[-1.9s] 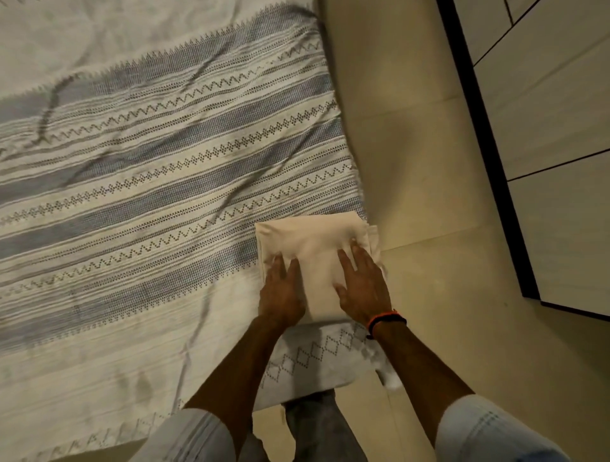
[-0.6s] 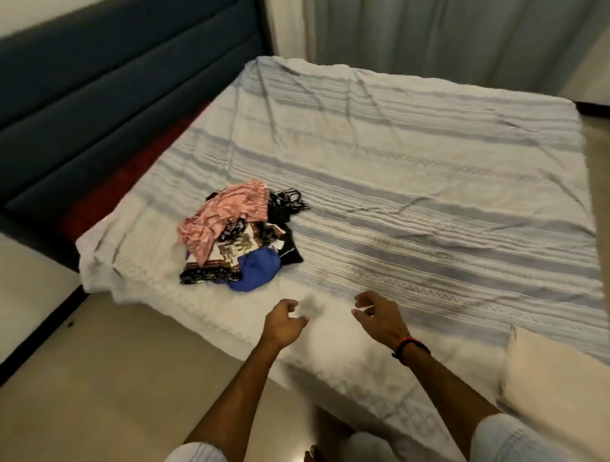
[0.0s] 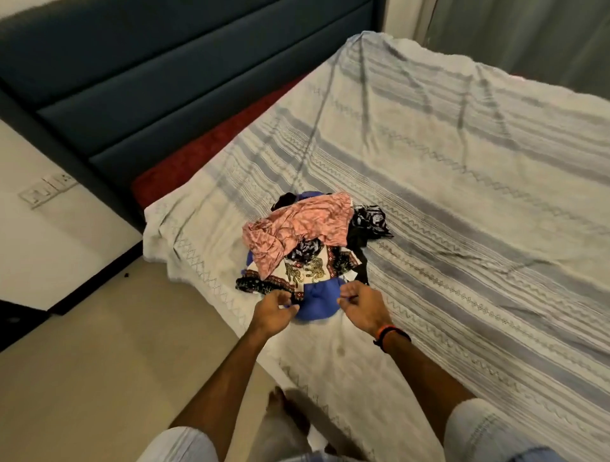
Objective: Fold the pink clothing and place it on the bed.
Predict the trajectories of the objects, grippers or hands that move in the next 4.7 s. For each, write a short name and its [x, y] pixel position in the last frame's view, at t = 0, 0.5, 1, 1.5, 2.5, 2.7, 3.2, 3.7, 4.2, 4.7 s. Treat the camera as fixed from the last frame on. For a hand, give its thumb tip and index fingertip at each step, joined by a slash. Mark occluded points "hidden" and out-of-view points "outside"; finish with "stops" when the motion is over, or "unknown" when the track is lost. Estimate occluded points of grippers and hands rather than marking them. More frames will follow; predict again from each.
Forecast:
pink patterned pants: [297, 225] [301, 227] [301, 227] [284, 215] [290, 203] [323, 207] [542, 231] outside outside outside
left hand: [297, 309]/[290, 300] [298, 238]/[297, 234] [312, 234]/[310, 224] [313, 194]/[320, 184] outside outside outside unknown
right hand: [342, 302]/[343, 295] [329, 236]/[336, 236] [327, 228]/[329, 226] [319, 188]/[322, 190] [284, 130]/[301, 97] [369, 103]/[381, 98] outside unknown

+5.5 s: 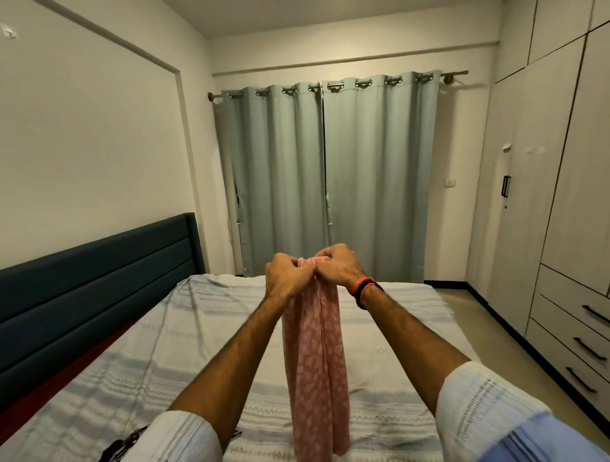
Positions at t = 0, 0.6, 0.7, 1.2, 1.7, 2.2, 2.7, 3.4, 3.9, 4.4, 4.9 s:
pink patterned pants: [316, 360] [307, 363] [308, 365] [316, 363] [311, 385] [333, 381] [348, 392] [318, 316] [336, 431] outside outside
left hand: [312, 265]/[309, 279] [318, 290]/[331, 276] [317, 286]/[323, 269] [307, 278]/[295, 272] [308, 305]/[295, 298] [307, 310]/[301, 307] [309, 314]/[310, 323] [296, 291]/[295, 293] outside/[309, 461] outside outside
right hand: [313, 262]/[313, 260] [317, 272]/[313, 257] [314, 270]/[312, 259] [323, 261]/[321, 247] [343, 298]/[345, 296] [364, 300]/[354, 298] [369, 305]/[365, 308] [344, 288]/[342, 293] outside outside outside

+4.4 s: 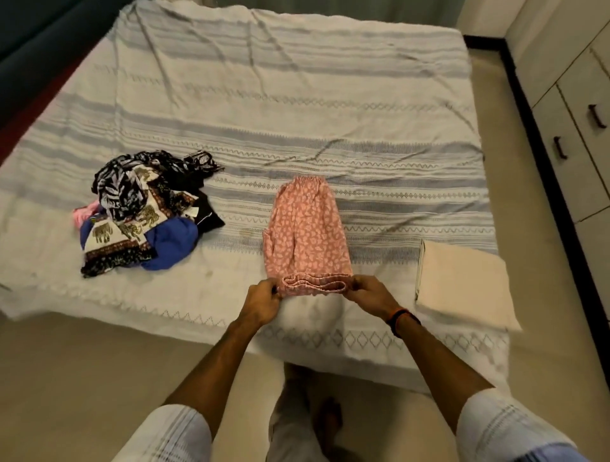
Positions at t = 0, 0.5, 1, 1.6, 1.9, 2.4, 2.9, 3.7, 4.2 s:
pink patterned pants: [307, 238] [309, 251] [304, 233] [304, 233] [305, 234] [305, 239] [308, 271] [304, 250] [303, 251]
left hand: [278, 293]/[280, 289] [285, 309]/[284, 304] [286, 271]/[284, 271] [299, 291]/[296, 262] [288, 289]/[293, 263] [282, 289]/[294, 272] [284, 315]/[290, 304] [273, 230]/[271, 227] [304, 273]/[292, 237]
right hand: [338, 290]/[337, 293] [341, 304]/[344, 309] [337, 264]/[338, 268] [321, 280]/[318, 264] [333, 287]/[322, 275] [337, 280]/[329, 278] [348, 295]/[340, 296] [341, 229]/[336, 225] [312, 267]/[315, 239]

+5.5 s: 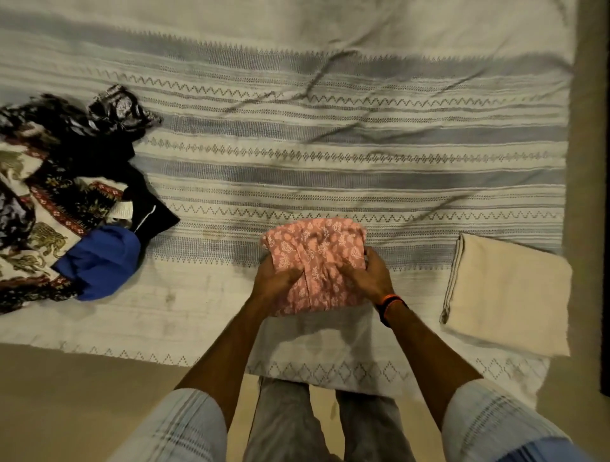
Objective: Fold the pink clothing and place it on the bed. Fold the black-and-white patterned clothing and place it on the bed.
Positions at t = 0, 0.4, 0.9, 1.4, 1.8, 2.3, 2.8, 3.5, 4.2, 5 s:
pink patterned pants: [315, 265] [424, 226] [527, 189] [514, 185] [515, 190] [515, 190] [515, 190] hidden hidden hidden
black-and-white leaf-print pants: [48, 129] [48, 129] [48, 129] [48, 129] [48, 129] [48, 129] [48, 129] [48, 129] [84, 180] [45, 143]
left hand: [304, 269]/[293, 254] [411, 232]/[401, 215] [511, 185]/[498, 173] [491, 191]/[488, 163] [504, 193]/[491, 171] [474, 238]/[441, 203] [198, 377]/[170, 342] outside outside outside
right hand: [335, 262]/[352, 250] [455, 225]/[470, 215] [564, 190]/[572, 187] [537, 200]/[552, 181] [540, 202]/[552, 179] [520, 225]/[522, 202] [259, 340]/[266, 313] [22, 308]/[36, 281] [0, 232]/outside outside

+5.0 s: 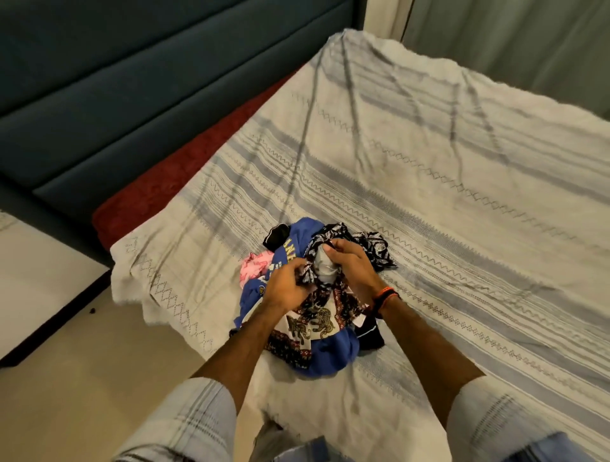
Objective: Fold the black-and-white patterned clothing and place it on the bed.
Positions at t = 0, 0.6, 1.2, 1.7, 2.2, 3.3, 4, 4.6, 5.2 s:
black-and-white leaf-print pants: [334, 252] [323, 199] [321, 170] [323, 180] [303, 222] [333, 212] [317, 249] [336, 264] [359, 311]
left hand: [314, 286]/[310, 268] [336, 199]/[342, 184] [318, 220]/[300, 186] [258, 87]/[281, 100] [282, 171]/[275, 172] [324, 206]/[318, 202] [344, 265]/[355, 224] [323, 373]/[310, 362] unknown
right hand: [323, 249]/[319, 255] [333, 256]/[339, 222] [332, 96]/[311, 109] [312, 213]/[309, 184] [325, 128]/[301, 145] [335, 191]/[322, 163] [338, 248]/[380, 202] [458, 339]/[452, 338] outside

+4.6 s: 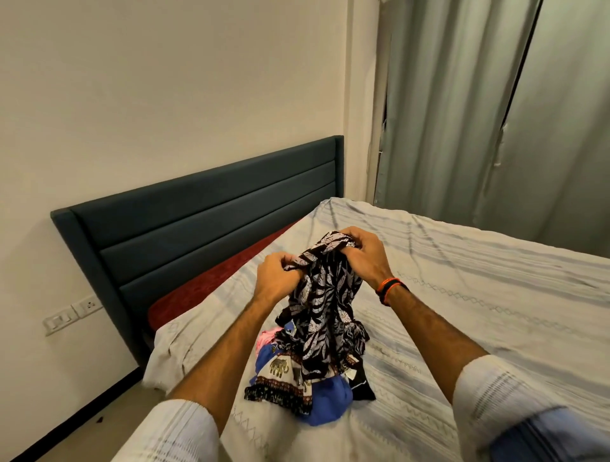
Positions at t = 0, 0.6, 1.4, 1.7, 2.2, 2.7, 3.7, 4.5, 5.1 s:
black-and-white leaf-print pants: [324, 305] [363, 337] [497, 311] [536, 300] [574, 280] [568, 272] outside [548, 294] [554, 299]
left hand: [305, 269]/[301, 265] [401, 246]/[400, 239] [533, 222]/[527, 225] [591, 219]/[562, 222] [547, 195]/[526, 198] [562, 137]/[541, 133] [587, 116]/[579, 125] [583, 189]/[572, 199] [588, 212]/[593, 209]
right hand: [338, 245]/[332, 239] [402, 256]/[405, 246] [561, 226]/[560, 218] outside outside outside outside [580, 183]/[593, 194] [585, 208]/[558, 208]

